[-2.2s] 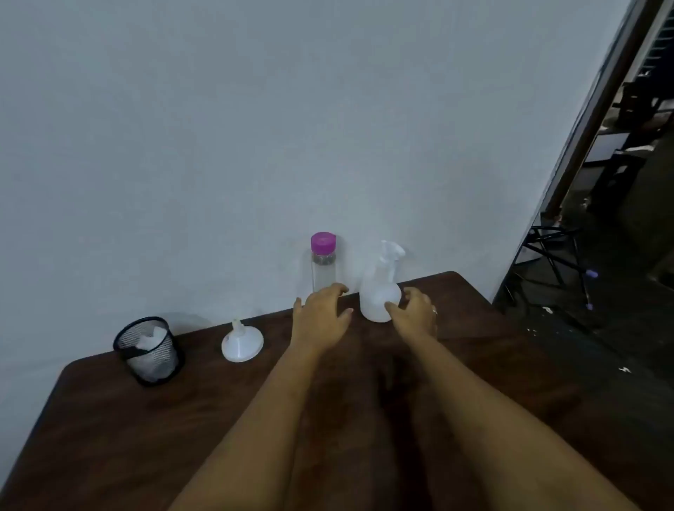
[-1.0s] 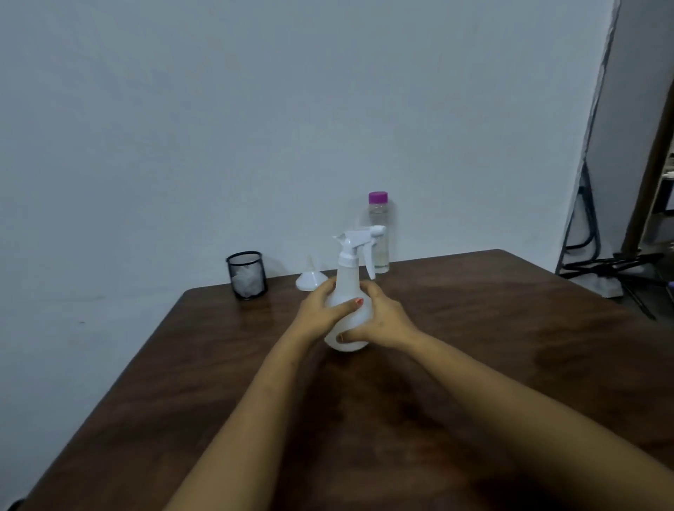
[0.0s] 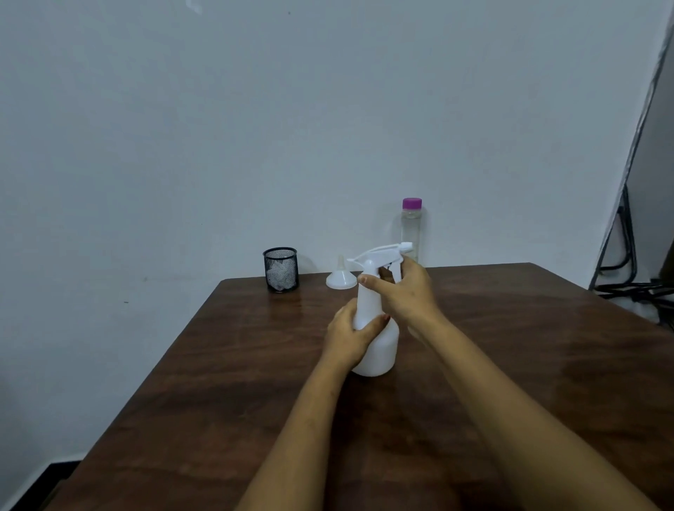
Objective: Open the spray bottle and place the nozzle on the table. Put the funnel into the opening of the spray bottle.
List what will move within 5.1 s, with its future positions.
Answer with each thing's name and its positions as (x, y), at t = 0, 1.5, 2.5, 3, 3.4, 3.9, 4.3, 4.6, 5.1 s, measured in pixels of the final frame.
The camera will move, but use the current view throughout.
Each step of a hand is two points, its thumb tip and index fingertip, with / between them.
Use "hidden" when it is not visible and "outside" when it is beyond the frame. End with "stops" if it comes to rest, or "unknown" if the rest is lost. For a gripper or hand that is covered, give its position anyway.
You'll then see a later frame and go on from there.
white spray bottle body: (375, 339) (376, 341) (375, 341) (375, 339) (374, 338) (388, 342) (403, 336) (405, 331) (408, 331)
white spray nozzle with tube: (380, 258) (383, 259) (383, 259) (415, 189) (497, 115) (618, 220) (594, 333) (575, 332) (557, 336)
left hand: (384, 311)/(376, 297) (386, 311)/(378, 298) (385, 312)/(377, 297) (387, 311)/(374, 300) (390, 309)/(367, 300) (402, 309)/(380, 300) (415, 307)/(395, 297) (416, 303)/(395, 293) (421, 292)/(394, 278)
right hand: (359, 275)/(372, 260) (358, 276)/(378, 253) (354, 281)/(371, 260) (391, 216)/(399, 198) (448, 142)/(458, 121) (553, 210)/(562, 216) (559, 329)/(570, 331) (544, 339)/(540, 333) (526, 319)/(562, 324)

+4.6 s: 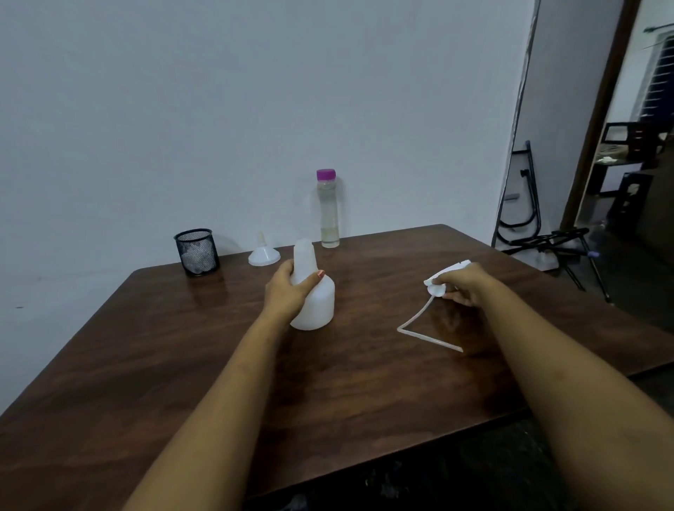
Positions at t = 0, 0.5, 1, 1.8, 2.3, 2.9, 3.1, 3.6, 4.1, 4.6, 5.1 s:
white funnel: (263, 254) (263, 254) (263, 254) (263, 254) (263, 254) (263, 254) (263, 254) (263, 254) (263, 250) (206, 212) (262, 167)
clear water bottle: (329, 213) (329, 213) (329, 213) (329, 213) (358, 231) (365, 247) stops
purple bottle cap: (325, 174) (325, 174) (325, 174) (328, 176) (357, 178) (364, 193) stops
left hand: (318, 268)/(302, 261) (320, 256)/(298, 246) (256, 201)/(257, 195) (274, 211)/(275, 207) (259, 239)/(261, 234) (232, 249)/(234, 246) (203, 253)/(206, 251) (180, 244)/(184, 240) (204, 266)/(207, 262) (208, 218)/(157, 207) (273, 170)/(247, 160)
right hand: (434, 287)/(431, 282) (421, 272)/(452, 273) (345, 225)/(349, 201) (317, 201)/(331, 190) (343, 215)/(357, 199) (344, 228)/(375, 210) (321, 171)/(362, 138) (232, 262)/(240, 251) (252, 250)/(257, 237) (220, 235)/(206, 223) (261, 197)/(281, 132)

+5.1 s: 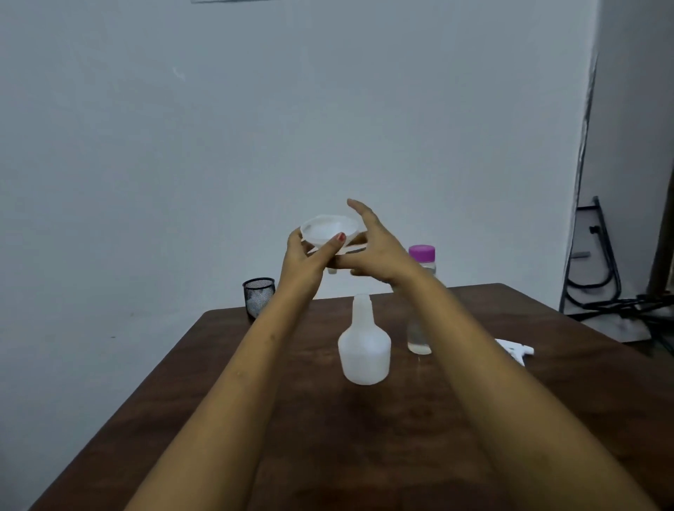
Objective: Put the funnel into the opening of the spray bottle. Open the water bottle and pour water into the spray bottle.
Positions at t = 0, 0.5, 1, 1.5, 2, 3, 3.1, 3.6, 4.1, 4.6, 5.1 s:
white spray bottle body: (364, 348) (364, 348) (366, 349) (352, 345) (360, 333) stops
white funnel: (331, 232) (368, 255) (361, 272) (350, 277) (355, 274) stops
clear water bottle: (419, 316) (419, 316) (419, 316) (419, 316) (419, 316) (428, 328) stops
purple bottle cap: (421, 253) (421, 253) (421, 253) (421, 253) (421, 253) (425, 266) stops
left hand: (340, 234)/(317, 224) (369, 314)/(347, 286) (372, 321)/(357, 306) (356, 320)/(345, 301) (333, 312)/(309, 284) (436, 267)/(425, 249) (436, 269)/(424, 254) (435, 267)/(422, 256) (462, 274)/(420, 241) (430, 266)/(411, 246) (456, 266)/(430, 244)
right hand: (328, 257)/(347, 201) (358, 268)/(383, 237) (354, 286)/(370, 251) (347, 301)/(360, 253) (420, 259)/(462, 232) (422, 354)/(419, 313) (420, 352)/(420, 318) (413, 348)/(424, 322) stops

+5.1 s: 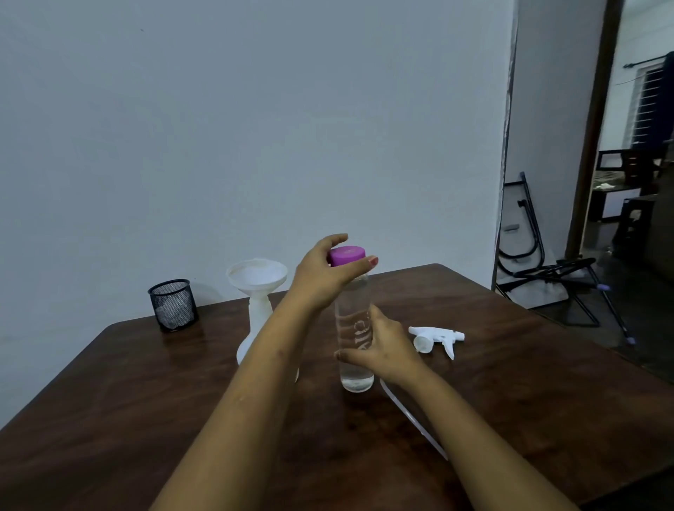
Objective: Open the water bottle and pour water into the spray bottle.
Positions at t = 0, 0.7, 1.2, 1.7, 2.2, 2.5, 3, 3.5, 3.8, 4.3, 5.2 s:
white spray bottle body: (254, 342) (254, 342) (254, 342) (254, 342) (254, 342) (254, 342) (254, 342) (254, 342) (254, 342) (253, 361) (252, 361)
clear water bottle: (353, 328) (354, 327) (352, 326) (354, 326) (352, 321) (350, 322) (350, 321) (345, 321) (339, 318) (319, 263) (339, 259)
purple bottle cap: (347, 256) (347, 254) (347, 256) (347, 248) (314, 232) (219, 267) (168, 279) (211, 403) (200, 416) stops
left hand: (374, 258)/(348, 233) (381, 252)/(354, 243) (358, 266)/(335, 238) (369, 250)/(335, 233) (329, 223)/(306, 224) (248, 265)/(228, 245) (207, 270)/(189, 257) (231, 416)/(224, 380) (246, 349)/(220, 314) (273, 304)/(259, 297) (271, 303)/(255, 290)
right hand: (334, 351)/(351, 320) (332, 351)/(350, 318) (331, 350)/(350, 316) (331, 331)/(350, 300) (334, 332)/(347, 305) (334, 332)/(346, 310) (335, 331)/(348, 306) (328, 329)/(343, 301) (321, 326)/(337, 298) (323, 285)/(326, 245) (348, 265)/(325, 231)

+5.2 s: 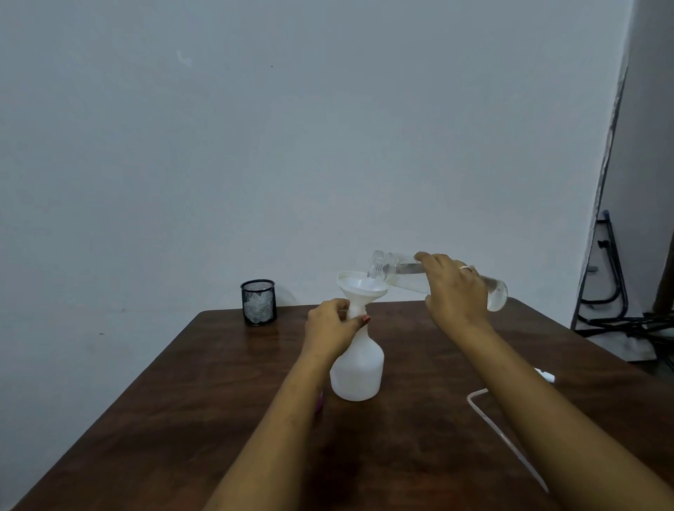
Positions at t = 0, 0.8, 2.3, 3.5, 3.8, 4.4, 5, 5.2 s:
clear water bottle: (439, 280) (441, 275) (444, 271) (443, 273) (444, 271) stops

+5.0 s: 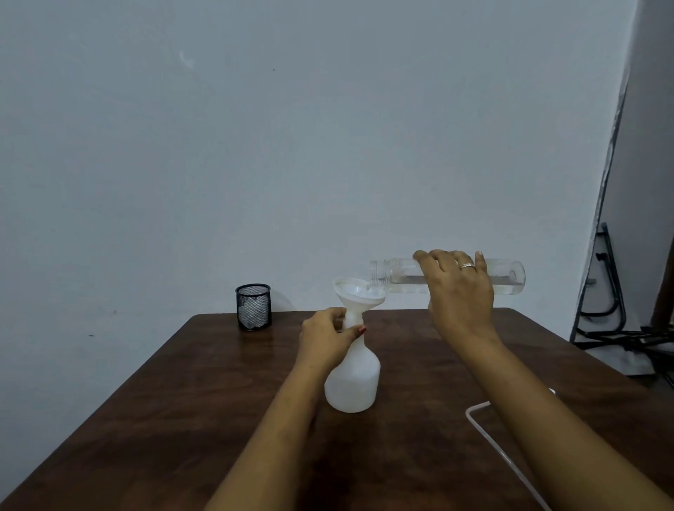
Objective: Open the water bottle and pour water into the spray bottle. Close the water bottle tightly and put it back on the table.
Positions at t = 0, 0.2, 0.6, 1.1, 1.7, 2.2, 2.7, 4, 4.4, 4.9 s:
clear water bottle: (447, 276) (446, 276) (446, 273) (446, 270) (443, 263) (440, 257) (433, 248) (431, 268) (423, 291) (429, 336)
purple bottle cap: (313, 413) (313, 413) (313, 413) (313, 413) (313, 413) (313, 413) (313, 413) hidden (304, 401) (440, 344)
left hand: (361, 323)/(345, 306) (362, 324)/(347, 307) (362, 323)/(347, 309) (362, 323)/(346, 308) (362, 323)/(345, 306) (362, 324)/(346, 307) (362, 325)/(345, 308) (363, 338)/(331, 306) (318, 416)/(307, 388) (442, 364)/(456, 327)
right hand: (449, 295)/(428, 260) (449, 293)/(427, 260) (449, 292)/(425, 257) (452, 289)/(425, 257) (448, 284)/(419, 251) (446, 272)/(416, 245) (438, 261)/(407, 244) (426, 276)/(409, 238) (400, 295)/(424, 270) (410, 342)/(422, 313)

